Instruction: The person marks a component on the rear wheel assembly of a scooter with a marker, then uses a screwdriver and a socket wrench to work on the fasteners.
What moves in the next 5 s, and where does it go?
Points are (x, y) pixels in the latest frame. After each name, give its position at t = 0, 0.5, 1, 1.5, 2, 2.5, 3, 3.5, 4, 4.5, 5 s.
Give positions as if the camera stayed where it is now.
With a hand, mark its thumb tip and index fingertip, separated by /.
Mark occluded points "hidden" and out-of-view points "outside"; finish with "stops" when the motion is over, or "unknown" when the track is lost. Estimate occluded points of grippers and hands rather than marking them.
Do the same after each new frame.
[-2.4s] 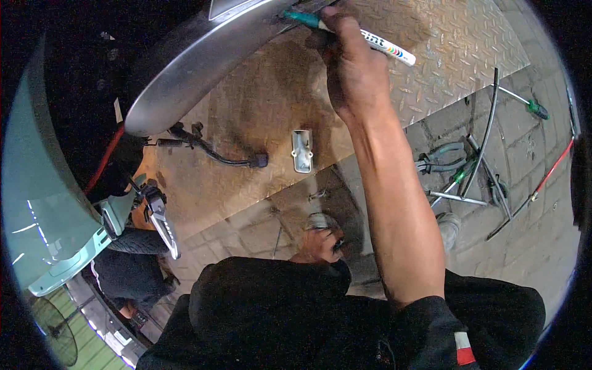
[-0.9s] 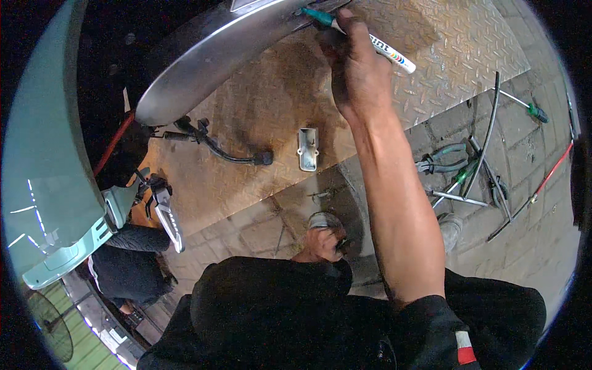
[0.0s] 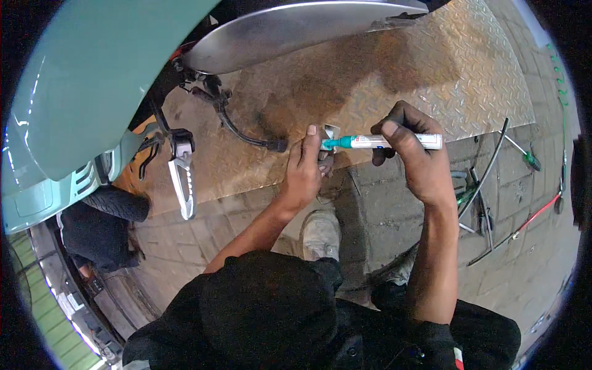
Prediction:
white paint marker with green band: (381, 142) (377, 151) (390, 125) stops
small silver cover: (330, 135) (330, 135) (330, 135) (357, 141) (325, 140) (403, 31) (404, 27) (399, 23) (410, 24) stops
green-handled screwdriver: (524, 152) (524, 152) (524, 152) (524, 152) (524, 152) (524, 152) (524, 152) (524, 152) (524, 152) (524, 152) (544, 137)
small metal screw: hidden hidden hidden hidden hidden hidden hidden hidden (353, 160) (349, 148) (345, 136)
left hand: (308, 127)/(327, 148) (318, 121)/(332, 150) (337, 161)/(311, 131) (355, 162)/(339, 126) (294, 129)/(324, 122) (305, 122)/(320, 135) (328, 142)/(336, 153) (337, 152)/(346, 159) (350, 157)/(358, 147) (331, 139)/(342, 142) (346, 135)/(352, 130)
right hand: (384, 125)/(384, 142) (356, 145)/(368, 148) (388, 148)/(389, 129) (377, 130)/(345, 134) (321, 154)/(328, 124) (409, 36)/(407, 34) (415, 29)/(414, 31) (408, 22)/(414, 32) (413, 39)/(427, 40) (509, 160)/(510, 146) (540, 141)/(542, 133)

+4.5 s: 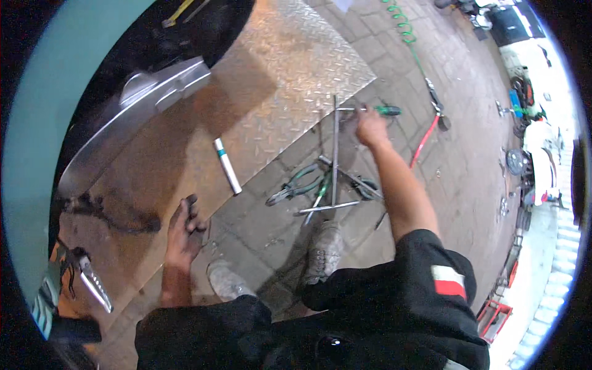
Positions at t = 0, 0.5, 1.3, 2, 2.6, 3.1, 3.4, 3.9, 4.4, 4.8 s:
green-handled screwdriver: (370, 110) (381, 83) (256, 93) (225, 178) (218, 175) (237, 171) (244, 168) (238, 163) (240, 161) (234, 172)
small metal screw: (201, 201) (194, 193) (173, 180) (175, 128) (160, 128) (182, 118) (188, 99) (186, 96) hidden hidden
left hand: (181, 203)/(193, 199) (192, 192)/(199, 184) (168, 185)/(174, 176) (169, 136)/(176, 134) (154, 132)/(163, 125) (178, 119)/(187, 122) (189, 106)/(197, 108) (191, 109)/(197, 108) (222, 123)/(221, 123) (202, 130)/(207, 131)
right hand: (360, 123)/(356, 111) (376, 90)/(377, 82) (252, 111)/(257, 110) (238, 214)/(241, 185) (248, 210)/(245, 185) (262, 210)/(262, 186) (262, 211)/(265, 188) (251, 212)/(262, 185) (264, 214)/(287, 184) (263, 216)/(278, 195)

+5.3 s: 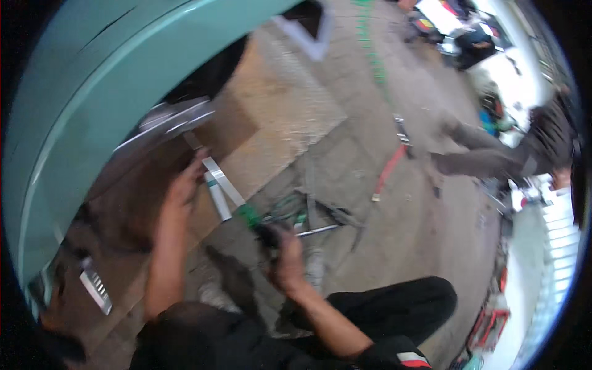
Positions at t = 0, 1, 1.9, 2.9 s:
green-handled screwdriver: (231, 192) (243, 187) (242, 200) (259, 184)
small metal screw: hidden hidden (187, 147) (202, 121)
left hand: (208, 156)/(212, 158) (189, 169)/(197, 166) (180, 149)/(190, 142) (205, 126)/(217, 121)
right hand: (266, 243)/(273, 226) (280, 222)/(276, 220) (282, 237)/(283, 224) (286, 234)/(299, 213)

